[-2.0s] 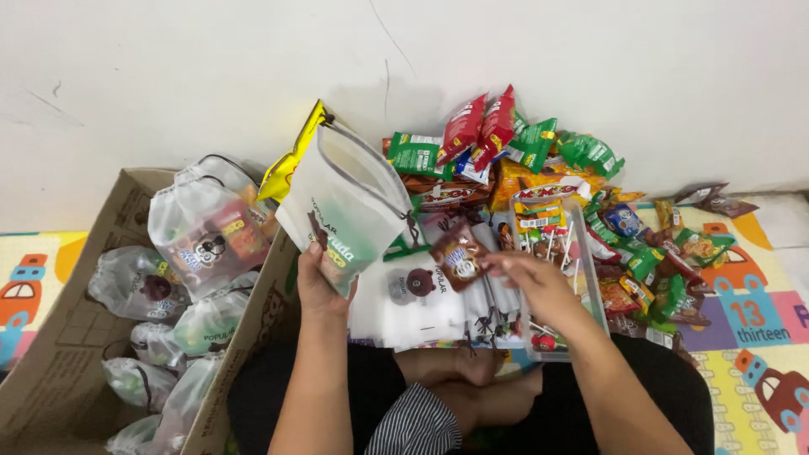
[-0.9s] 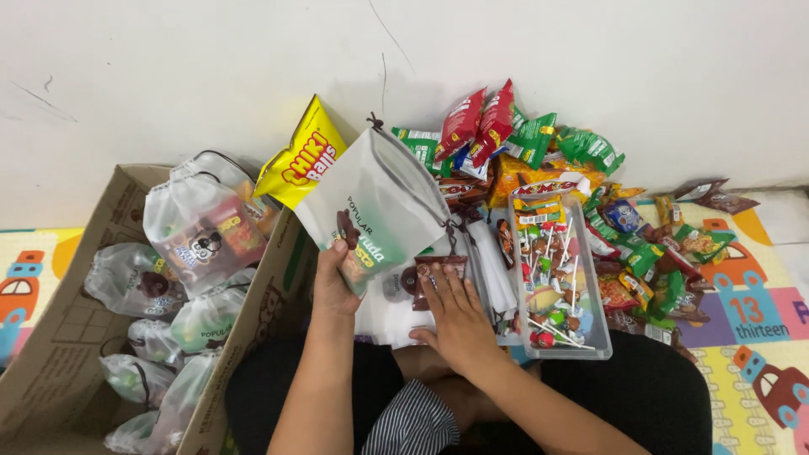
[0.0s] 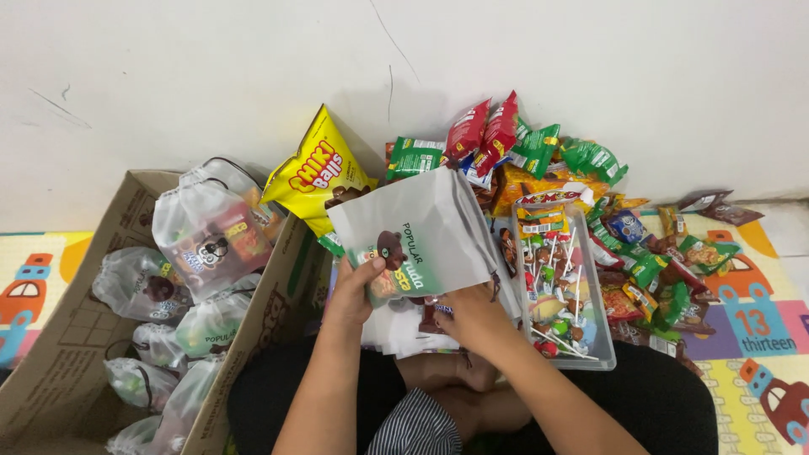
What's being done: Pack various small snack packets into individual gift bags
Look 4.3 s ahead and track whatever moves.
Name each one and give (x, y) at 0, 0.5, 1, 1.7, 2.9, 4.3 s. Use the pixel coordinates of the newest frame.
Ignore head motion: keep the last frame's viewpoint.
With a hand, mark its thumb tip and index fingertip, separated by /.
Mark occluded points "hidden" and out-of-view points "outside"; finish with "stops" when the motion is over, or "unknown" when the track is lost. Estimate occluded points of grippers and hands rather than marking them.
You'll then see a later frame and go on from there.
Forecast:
frosted drawstring gift bag with bear print: (411, 238) (413, 240) (413, 237) (415, 238) (454, 273) (467, 278)
brown Hello Panda snack packet: (441, 313) (454, 347) (438, 313) (440, 317) (518, 259) (479, 262)
left hand: (385, 255)/(383, 238) (389, 259)/(385, 241) (387, 255)/(386, 238) (389, 256)/(385, 242) (437, 293)/(430, 268) (417, 260)/(425, 258)
right hand: (438, 313)/(445, 304) (444, 328)/(437, 311) (418, 330)/(430, 288) (443, 326)/(442, 292) (532, 280)/(530, 253) (493, 281)/(508, 274)

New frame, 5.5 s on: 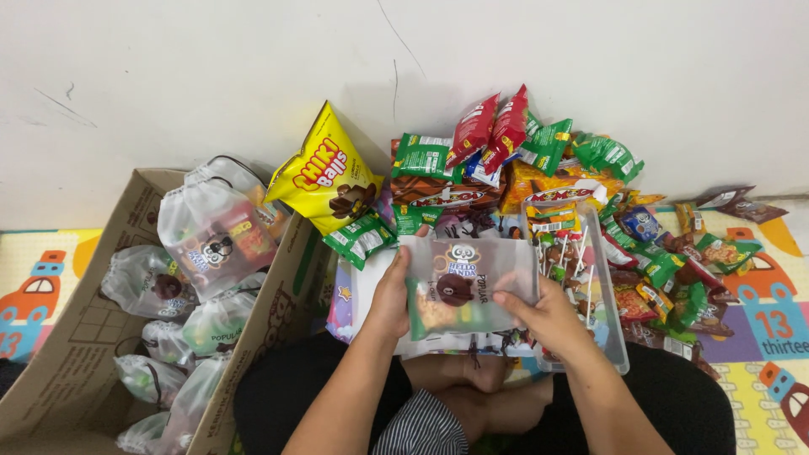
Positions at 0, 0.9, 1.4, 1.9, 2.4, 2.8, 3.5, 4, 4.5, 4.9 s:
frosted drawstring gift bag with bear print: (468, 286) (480, 297) (482, 299) (482, 298) (482, 301) (489, 286) (474, 272) (465, 242) (485, 271) (475, 265)
brown Hello Panda snack packet: (465, 267) (469, 275) (464, 278) (461, 276) (455, 277) (459, 262) (441, 249) (475, 279) (521, 289) (509, 286)
left hand: (406, 247)/(425, 228) (435, 241)/(441, 239) (439, 242)/(445, 240) (431, 244)/(447, 245) (432, 253)/(452, 240) (472, 311)/(465, 276) (454, 275)/(451, 271) (421, 294)/(447, 271) (467, 301)/(407, 229) (474, 315)/(470, 290)
right hand: (499, 299)/(497, 288) (521, 289)/(515, 287) (510, 299)/(515, 290) (499, 291)/(500, 268) (503, 298)/(499, 285) (527, 286)/(523, 276) (530, 272)/(532, 264) (505, 316)/(483, 262) (495, 293)/(499, 281) (480, 306)/(499, 272)

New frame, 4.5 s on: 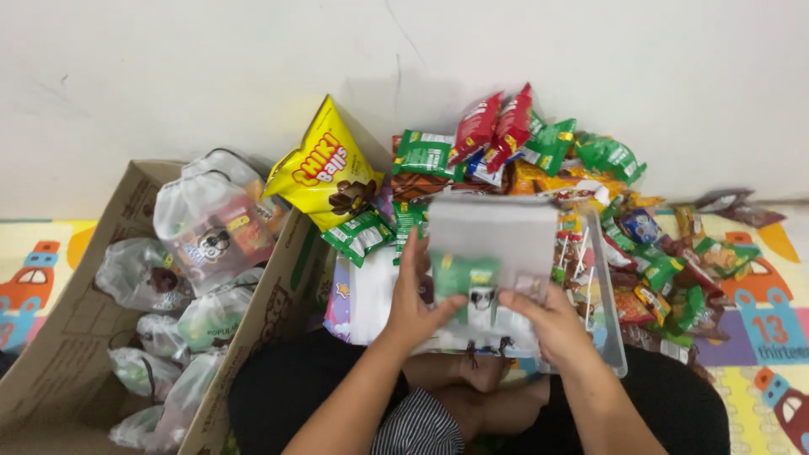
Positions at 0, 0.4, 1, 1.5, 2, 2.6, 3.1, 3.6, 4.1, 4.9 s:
frosted drawstring gift bag with bear print: (488, 272) (478, 266) (475, 263) (430, 233) (445, 240) (462, 252) (482, 291) (482, 295) (469, 271) (459, 246)
brown Hello Panda snack packet: (523, 291) (512, 288) (512, 282) (464, 249) (481, 255) hidden hidden hidden hidden hidden
brown chocolate wafer packet: hidden hidden hidden (521, 249) (521, 249) hidden hidden hidden hidden (600, 269)
left hand: (469, 301)/(411, 227) (475, 315)/(472, 291) (473, 316)/(471, 290) (438, 273)/(435, 263) (454, 285)/(447, 267) (457, 301)/(453, 278) (462, 304)/(461, 268) (456, 289)/(458, 263) (449, 295)/(442, 259) (442, 295)/(435, 274)
right hand: (497, 294)/(501, 282) (482, 307)/(501, 273) (494, 294)/(504, 281) (597, 262)/(593, 258) (512, 289)/(515, 274) (515, 284)/(514, 272) (508, 285)/(508, 253) (500, 273)/(512, 253) (504, 266)/(519, 262) (634, 256)/(631, 247)

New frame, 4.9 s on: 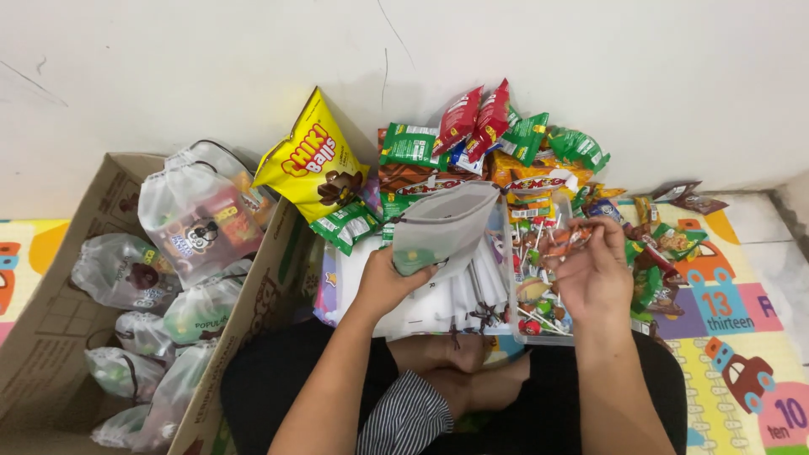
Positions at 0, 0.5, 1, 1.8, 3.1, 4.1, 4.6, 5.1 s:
frosted drawstring gift bag with bear print: (444, 229) (448, 231) (475, 270) (468, 269) (470, 281) (467, 293) stops
brown chocolate wafer packet: (571, 243) (571, 266) (600, 250) (514, 276) (493, 288) (490, 305) (481, 312) (474, 322)
left hand: (429, 276)/(422, 256) (432, 277)/(426, 255) (446, 296)/(445, 282) (434, 276)/(444, 248) (445, 293)/(446, 255) (447, 294)/(451, 259) (447, 291)/(450, 257) (446, 289)/(446, 254)
right hand: (600, 230)/(597, 222) (599, 230)/(563, 217) (610, 256)/(631, 217) (527, 292)/(511, 277) (515, 296)/(519, 260) (514, 291)/(533, 285) (503, 304)/(512, 292) (495, 301)/(509, 293)

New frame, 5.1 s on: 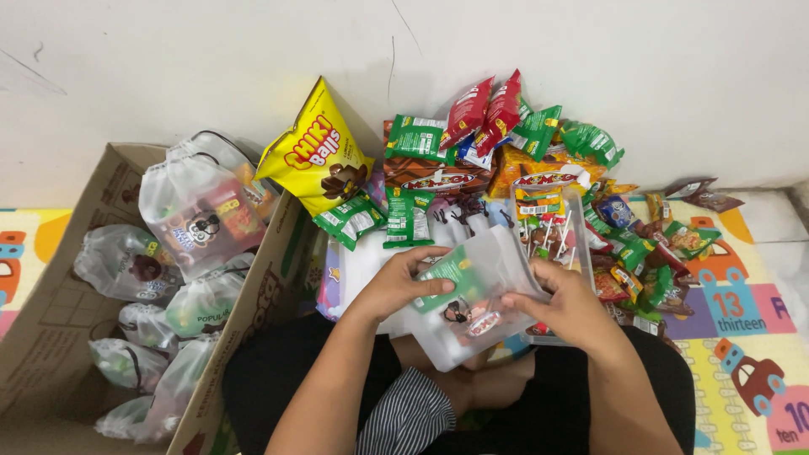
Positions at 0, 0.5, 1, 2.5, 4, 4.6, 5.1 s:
frosted drawstring gift bag with bear print: (473, 296) (487, 255) (487, 258) (443, 252) (459, 269) (467, 275) (465, 275)
brown chocolate wafer packet: (480, 322) (490, 280) (475, 286) hidden hidden (437, 294) (445, 304)
green lollipop with white stick: hidden hidden hidden hidden (559, 275) (515, 289) (490, 284)
left hand: (451, 287)/(453, 251) (454, 264)/(449, 247) (458, 261)/(451, 251) (394, 267)/(415, 234) (414, 275)/(433, 234) (428, 283)/(442, 240) (441, 290)/(446, 243)
right hand: (502, 300)/(517, 293) (513, 262)/(532, 260) (505, 276)/(518, 270) (548, 275)/(546, 265) (587, 261)/(594, 253) (544, 317)/(561, 324) (511, 280)/(520, 278)

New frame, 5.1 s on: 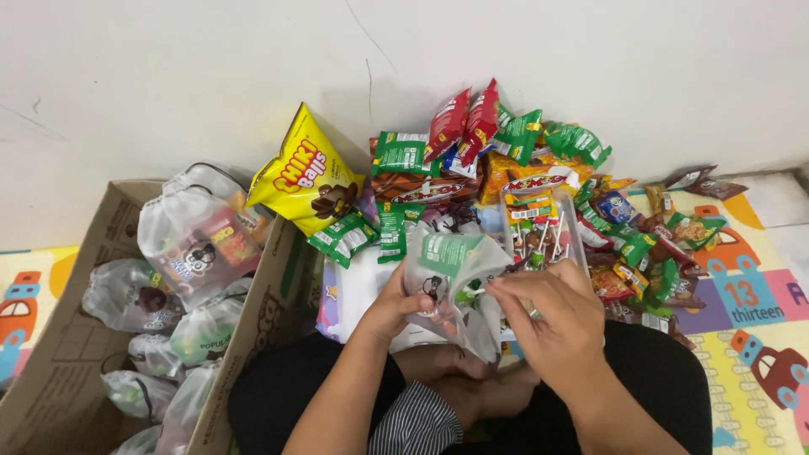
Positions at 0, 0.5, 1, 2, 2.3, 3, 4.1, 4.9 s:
frosted drawstring gift bag with bear print: (455, 284) (466, 285) (472, 264) (454, 263) (465, 262) (462, 271) (453, 259) (458, 285)
green lollipop with white stick: (468, 294) hidden hidden (452, 261) hidden hidden hidden hidden
left hand: (431, 301)/(436, 254) (424, 293)/(432, 256) (424, 259)/(445, 271) (459, 283)/(442, 252) (441, 280)/(437, 268) (420, 269)/(418, 260) (444, 300)/(412, 223) (460, 305)/(443, 250)
right hand: (489, 289)/(496, 287) (515, 298)/(522, 292) (512, 252)/(539, 190) (488, 253)/(495, 245) (487, 265)/(497, 246) (506, 253)/(510, 246) (561, 229)/(546, 229) (474, 255)/(476, 261)

